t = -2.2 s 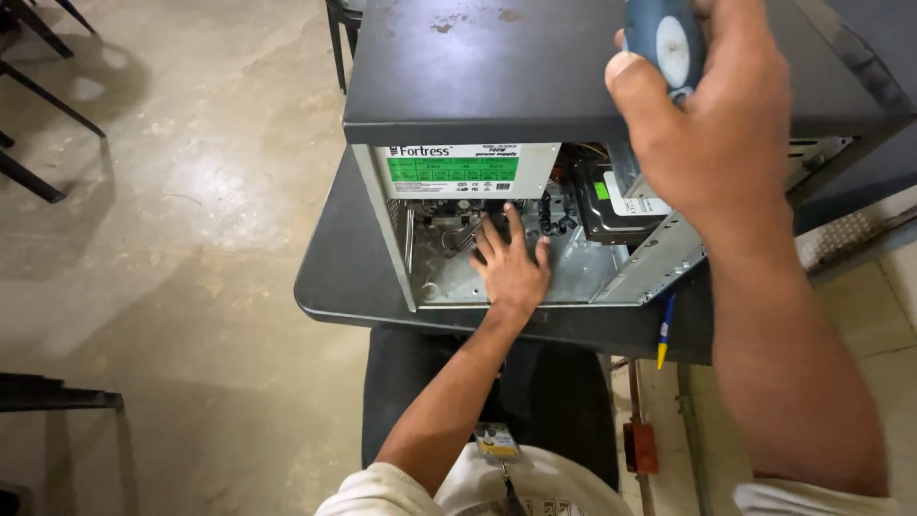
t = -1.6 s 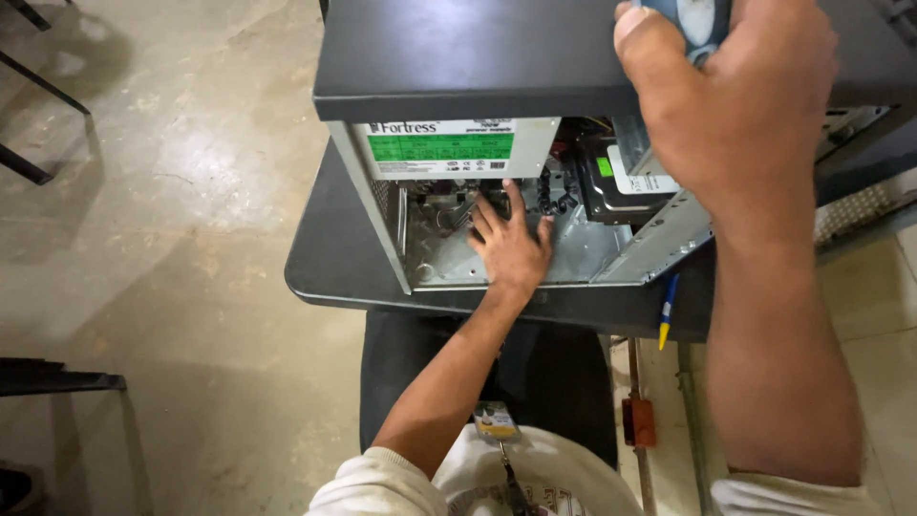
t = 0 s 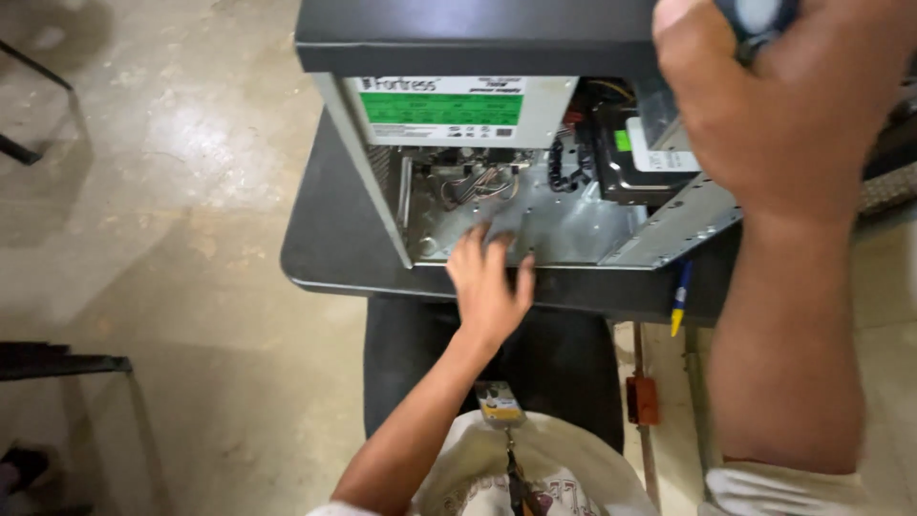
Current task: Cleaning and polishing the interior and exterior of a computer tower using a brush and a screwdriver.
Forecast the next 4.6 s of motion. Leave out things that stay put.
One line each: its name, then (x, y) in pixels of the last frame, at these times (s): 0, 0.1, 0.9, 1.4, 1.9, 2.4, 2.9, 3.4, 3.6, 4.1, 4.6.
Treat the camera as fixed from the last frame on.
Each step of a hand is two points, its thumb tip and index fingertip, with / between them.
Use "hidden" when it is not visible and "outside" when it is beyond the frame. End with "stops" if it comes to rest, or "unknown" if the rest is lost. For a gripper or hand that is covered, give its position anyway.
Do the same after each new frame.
black computer tower: (552, 93) (552, 93) (560, 112) (544, 158) (551, 157) (567, 132) stops
screwdriver with blue-grey and white handle: hidden (750, 28) (522, 365) (527, 358) (529, 367) (529, 387) (333, 280) (368, 217) stops
blue and yellow paintbrush: (683, 287) (683, 287) (683, 287) (683, 287) (683, 287) (683, 287) (674, 295) (684, 299) (721, 320) (542, 274) (507, 238)
left hand: (526, 256)/(507, 230) (482, 272)/(468, 263) (417, 283)/(393, 271) (425, 321)/(405, 300) (425, 316)/(397, 289) (535, 403)/(533, 392) (355, 269)/(334, 282) (381, 218)/(352, 211) (369, 210)/(349, 209) (362, 213)/(353, 215) (360, 212)/(354, 216)

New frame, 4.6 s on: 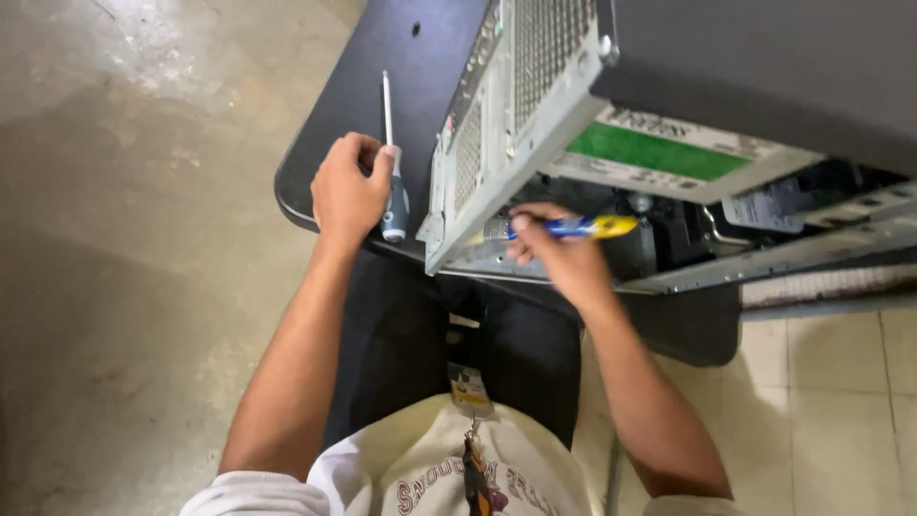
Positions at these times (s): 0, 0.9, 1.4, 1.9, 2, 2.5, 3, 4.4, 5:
blue and yellow paintbrush: (556, 228) (538, 247) (641, 336) (633, 335) (627, 325) (532, 289) (542, 228) (544, 235) (582, 240)
left hand: (392, 151)/(380, 153) (389, 148)/(382, 154) (393, 330)/(386, 329) (358, 285)/(346, 261) (412, 317)/(392, 275) (417, 276)/(380, 247) (399, 273)/(368, 251) stops
right hand: (509, 234)/(509, 222) (528, 236)/(540, 245) (629, 309)/(614, 312) (615, 307)/(608, 304) (609, 303)/(604, 295) (503, 278)/(510, 253) (505, 198)/(500, 200) (512, 199)/(512, 208) (555, 194)/(535, 228)

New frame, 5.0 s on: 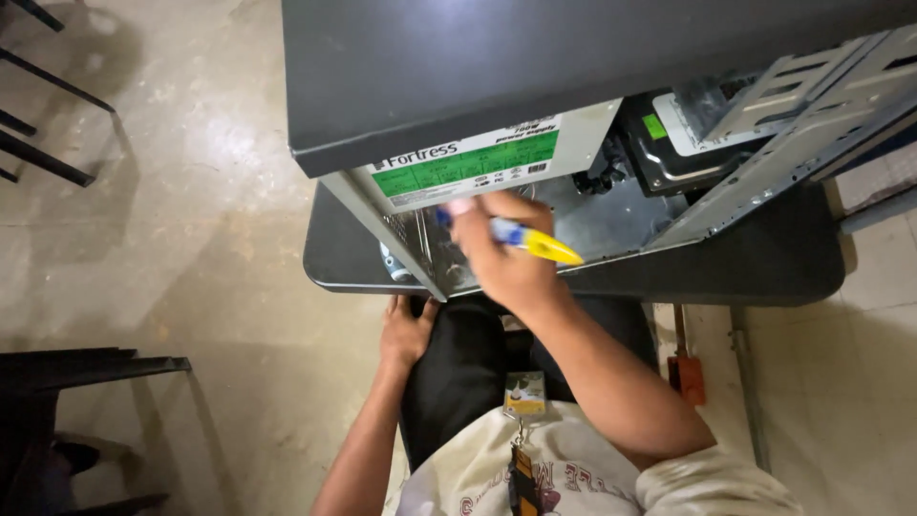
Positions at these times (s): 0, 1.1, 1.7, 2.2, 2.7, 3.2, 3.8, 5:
blue and yellow paintbrush: (494, 229) (469, 233) (763, 259) (793, 251) (733, 229) outside (784, 266) (875, 284)
left hand: (435, 296)/(408, 284) (436, 297)/(408, 284) (435, 297)/(414, 286) (435, 295)/(415, 285) (433, 297)/(414, 286) (434, 294)/(416, 285) (431, 296)/(414, 285) (354, 259)/(347, 249)
right hand: (457, 198)/(454, 233) (443, 215)/(450, 220) (715, 253)/(728, 229) (738, 230)/(742, 211) (705, 210)/(700, 236) outside (801, 250)/(785, 267) (866, 275)/(864, 253)

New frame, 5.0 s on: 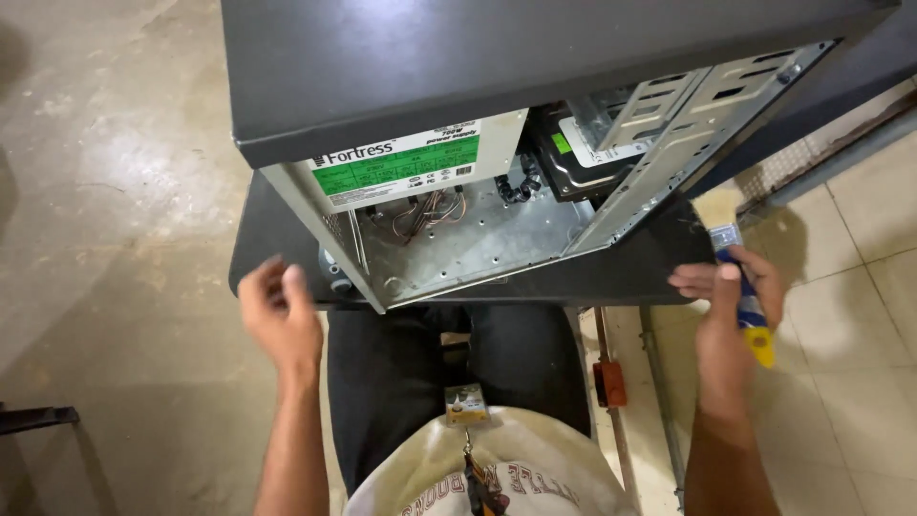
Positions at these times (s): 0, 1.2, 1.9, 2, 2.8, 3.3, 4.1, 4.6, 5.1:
black computer tower: (516, 122) (510, 116) (488, 101) (482, 93) (486, 92) (499, 123) (443, 136) stops
screwdriver with blue-grey and white handle: (328, 262) (280, 313) (254, 199) (242, 161) (500, 274) (460, 313) (428, 303) stops
blue and yellow paintbrush: (736, 275) (663, 255) (628, 298) (616, 305) (598, 287) (557, 343) (599, 361) (629, 319) (581, 355)
left hand: (289, 274)/(280, 264) (349, 309)/(333, 308) (308, 194)/(279, 204) (291, 160)/(267, 173) (502, 279)/(484, 268) (485, 329)/(447, 319) (472, 316)/(441, 287) (473, 318)/(441, 297) (473, 318)/(442, 298)
right hand: (729, 268)/(727, 251) (621, 252)/(648, 235) (578, 299)/(607, 283) (564, 311)/(591, 289) (554, 292)/(599, 258) (529, 356)/(525, 329) (576, 368)/(572, 338) (598, 323)/(601, 297) (550, 354)/(540, 320)

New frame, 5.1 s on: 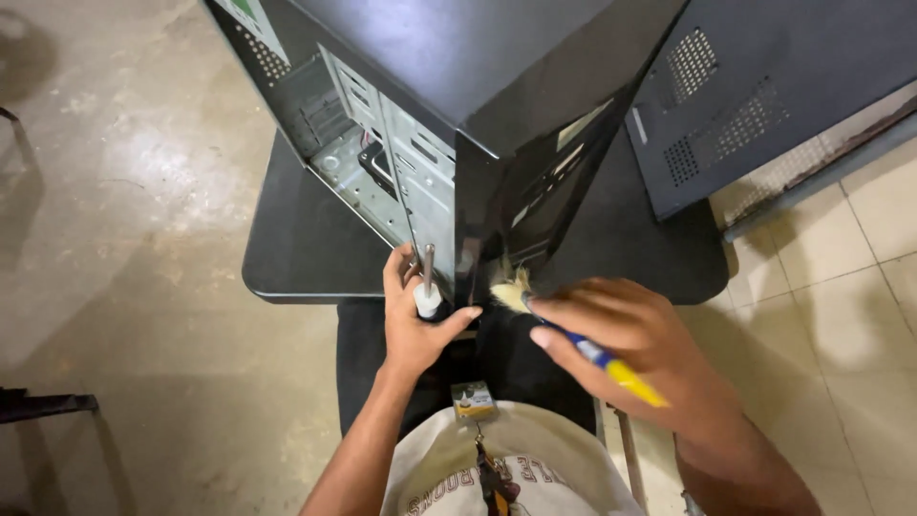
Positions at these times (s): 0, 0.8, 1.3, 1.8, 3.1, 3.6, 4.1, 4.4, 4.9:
screwdriver with blue-grey and white handle: (427, 292) (427, 293) (426, 295) (423, 296) (414, 290) (411, 286) (407, 278) stops
blue and yellow paintbrush: (573, 340) (713, 252) (667, 298) (719, 202) (524, 363) (560, 373) (639, 298) (638, 292) (653, 253)
left hand: (473, 309)/(443, 290) (473, 313)/(441, 292) (471, 313)/(441, 290) (470, 315)/(443, 284) (459, 305)/(434, 287) (459, 303)/(427, 286) (458, 303)/(427, 275) (455, 305)/(422, 269) (453, 301)/(421, 296)
right hand: (543, 339)/(533, 305) (695, 251)/(671, 241) (644, 294)/(607, 287) (688, 216)/(685, 153) (512, 356)/(501, 346) (545, 349)/(535, 348) (628, 279)/(614, 287) (628, 263)/(607, 267) (638, 228)/(621, 240)

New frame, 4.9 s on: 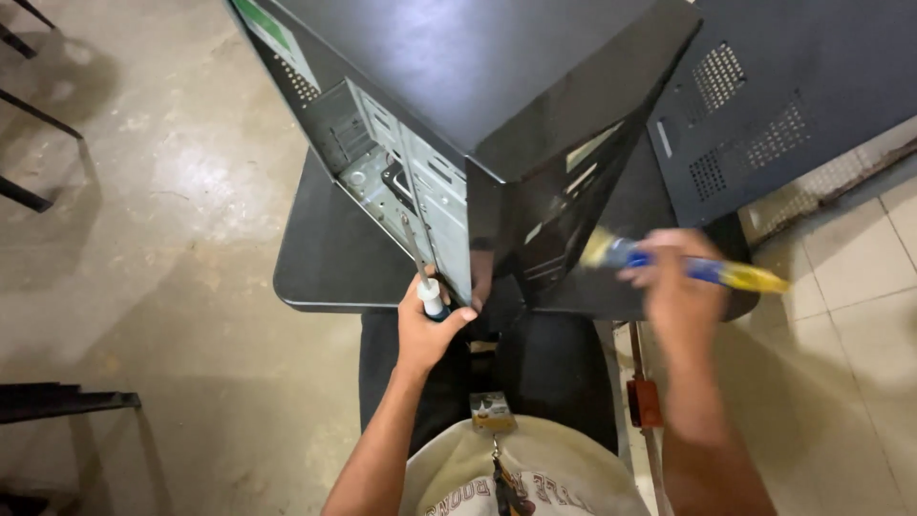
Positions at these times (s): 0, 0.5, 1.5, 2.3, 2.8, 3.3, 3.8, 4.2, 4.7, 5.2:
blue and yellow paintbrush: (678, 265) (664, 228) (643, 238) (674, 261) (697, 259) (680, 249) (660, 255) (638, 254) (659, 264) (644, 247)
left hand: (474, 309)/(443, 304) (472, 312)/(444, 277) (473, 311)/(447, 306) (473, 312)/(444, 309) (471, 312)/(442, 310) (470, 313)/(444, 308) (479, 315)/(456, 284) (476, 316)/(452, 293) (472, 315)/(446, 310) (471, 314)/(445, 309)
right hand: (662, 240)/(645, 251) (646, 201)/(630, 215) (618, 225)/(615, 223) (624, 257)/(608, 239) (634, 244)/(622, 229) (625, 249)/(609, 241) (605, 251)/(595, 233) (592, 239)/(588, 219) (604, 250)/(598, 230) (593, 250)/(595, 216)

